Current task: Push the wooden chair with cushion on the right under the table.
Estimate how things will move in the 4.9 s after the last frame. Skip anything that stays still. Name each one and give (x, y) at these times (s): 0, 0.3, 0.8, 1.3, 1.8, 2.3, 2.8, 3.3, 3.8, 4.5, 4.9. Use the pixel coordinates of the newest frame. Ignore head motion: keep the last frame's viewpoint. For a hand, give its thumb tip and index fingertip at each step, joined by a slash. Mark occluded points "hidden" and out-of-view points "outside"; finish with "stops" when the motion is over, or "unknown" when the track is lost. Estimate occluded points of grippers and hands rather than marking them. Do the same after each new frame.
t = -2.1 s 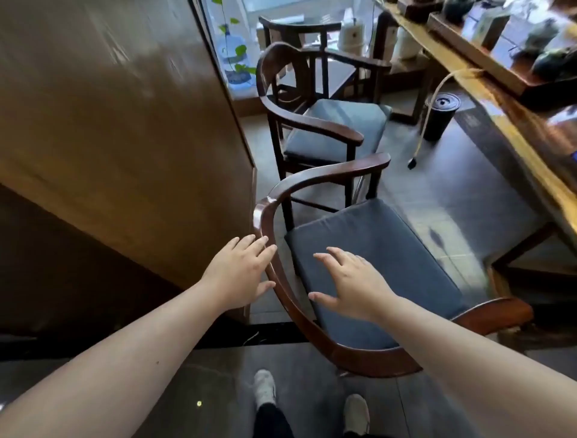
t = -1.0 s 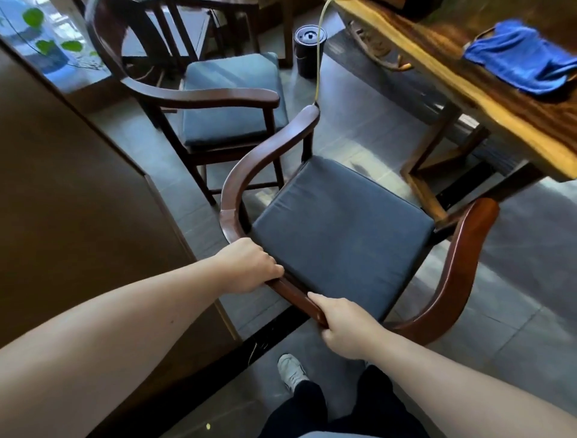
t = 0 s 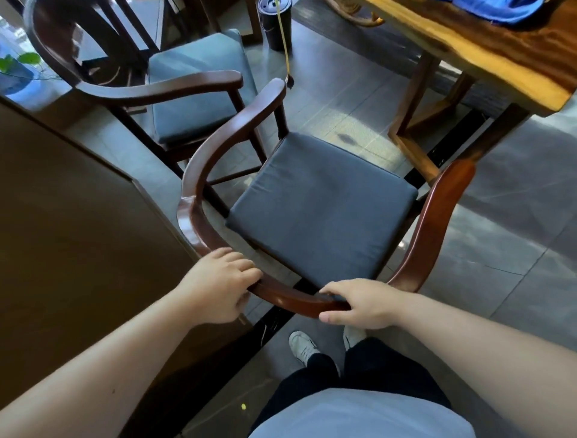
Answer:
wooden armchair with blue cushion: (320, 212) (326, 215) (333, 211) (354, 199) (378, 184) (373, 185) (362, 186) (361, 188) (361, 181) (375, 169) (373, 166)
left hand: (248, 297)/(262, 280) (324, 314)/(317, 293) (323, 308)/(319, 302) (333, 285)/(330, 287) (379, 254)/(373, 255) (335, 237)/(340, 222) (281, 202)/(290, 186) (277, 189)/(286, 191) (279, 166)/(288, 169) (313, 157)/(317, 151) (312, 151)/(311, 141)
right hand: (319, 315)/(319, 293) (374, 289)/(369, 272) (407, 293)/(411, 262) (428, 290)/(429, 262) (466, 256)/(463, 236) (403, 266)/(388, 240) (335, 249)/(338, 224) (355, 264)/(357, 246) (349, 241)/(351, 226) (383, 216)/(386, 204) (374, 206)/(379, 195)

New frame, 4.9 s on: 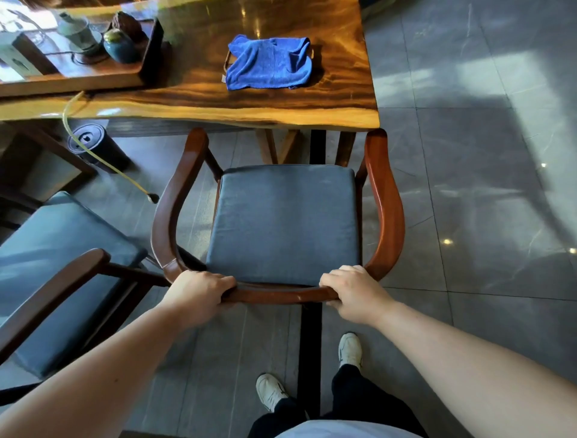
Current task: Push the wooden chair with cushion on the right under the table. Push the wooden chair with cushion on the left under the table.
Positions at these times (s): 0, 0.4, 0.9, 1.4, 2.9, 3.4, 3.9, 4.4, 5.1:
wooden armchair with blue cushion: (284, 228) (278, 224) (274, 217) (274, 214) (240, 198) stops
wooden armchair with blue cushion: (59, 278) (59, 278) (59, 278) (59, 278) (59, 278) (64, 274) (77, 275) (81, 269) (93, 254)
left hand: (239, 299)/(230, 287) (225, 296)/(219, 282) (219, 281)/(214, 268) (218, 280)/(213, 256) outside outside outside (24, 347)/(13, 341) (55, 302)/(43, 293)
right hand: (330, 301)/(325, 288) (317, 292)/(313, 280) (309, 280)/(306, 271) (302, 285)/(299, 263) (69, 279)/(49, 259) (28, 310)/(16, 291) (44, 325)/(29, 314) (67, 301)/(48, 294) (105, 258)/(93, 255)

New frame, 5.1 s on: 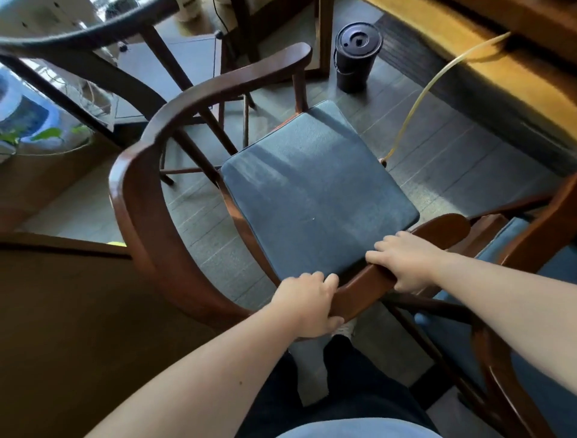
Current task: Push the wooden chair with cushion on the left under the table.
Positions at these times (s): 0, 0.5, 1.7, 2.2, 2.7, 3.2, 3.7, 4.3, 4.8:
wooden armchair with blue cushion: (311, 194) (298, 202) (314, 196) (306, 184) (314, 174) (313, 164) (321, 162) (341, 147) (358, 146)
left hand: (341, 317)/(327, 286) (191, 276)/(200, 240) (228, 299)/(226, 271) (183, 239)/(183, 223) (182, 198)/(186, 187) (180, 183)/(186, 173) (210, 213)/(209, 190) (240, 183)/(247, 161) (260, 170)/(264, 150)
right hand: (392, 287)/(375, 265) (267, 314)/(283, 281) (283, 302)/(311, 323) (230, 303)/(243, 279) (218, 258)/(237, 252) (216, 240)/(237, 234) (264, 257)/(279, 245) (294, 226)/(309, 213) (306, 214)/(320, 206)

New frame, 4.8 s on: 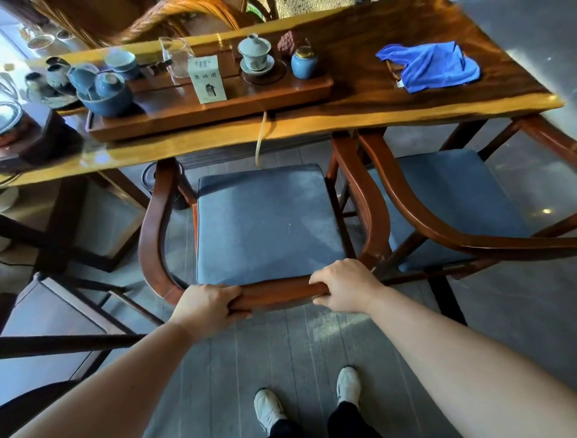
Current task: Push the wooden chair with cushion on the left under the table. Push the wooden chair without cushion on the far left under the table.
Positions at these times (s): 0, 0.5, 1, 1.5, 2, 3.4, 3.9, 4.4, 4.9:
wooden armchair with blue cushion: (269, 228) (267, 228) (270, 230) outside stops
wooden chair without cushion: (50, 348) (50, 348) (50, 348) (50, 348) (50, 348) outside (4, 382) (2, 382) (28, 369)
left hand: (248, 314)/(233, 298) (254, 312)/(242, 294) (256, 317)/(243, 302) (243, 328)/(222, 288) (98, 410)/(71, 382) outside outside outside outside
right hand: (312, 297)/(308, 282) (311, 297)/(309, 283) (316, 301)/(312, 283) (307, 322)/(290, 274) (164, 363)/(135, 320) outside outside outside outside

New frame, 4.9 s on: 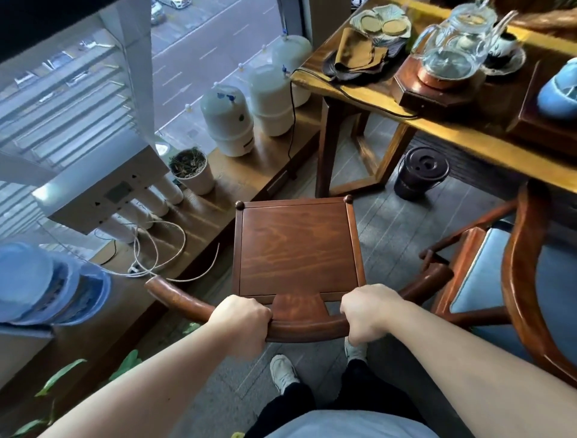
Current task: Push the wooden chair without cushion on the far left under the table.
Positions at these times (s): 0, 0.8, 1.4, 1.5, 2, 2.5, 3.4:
wooden chair without cushion: (298, 253) (315, 246) (327, 245) (334, 246) (356, 236) (371, 224) (379, 222)
left hand: (257, 335)/(255, 327) (258, 303)/(261, 297) (246, 269)/(253, 267) (255, 264)/(261, 262) (289, 237)/(294, 238) (312, 218)/(320, 220) (329, 228)/(345, 204)
right hand: (354, 338)/(356, 325) (359, 334)/(357, 318) (335, 335)/(344, 330) (340, 333)/(350, 328) (370, 305)/(380, 300) (392, 284)/(396, 279) (391, 274)/(399, 255)

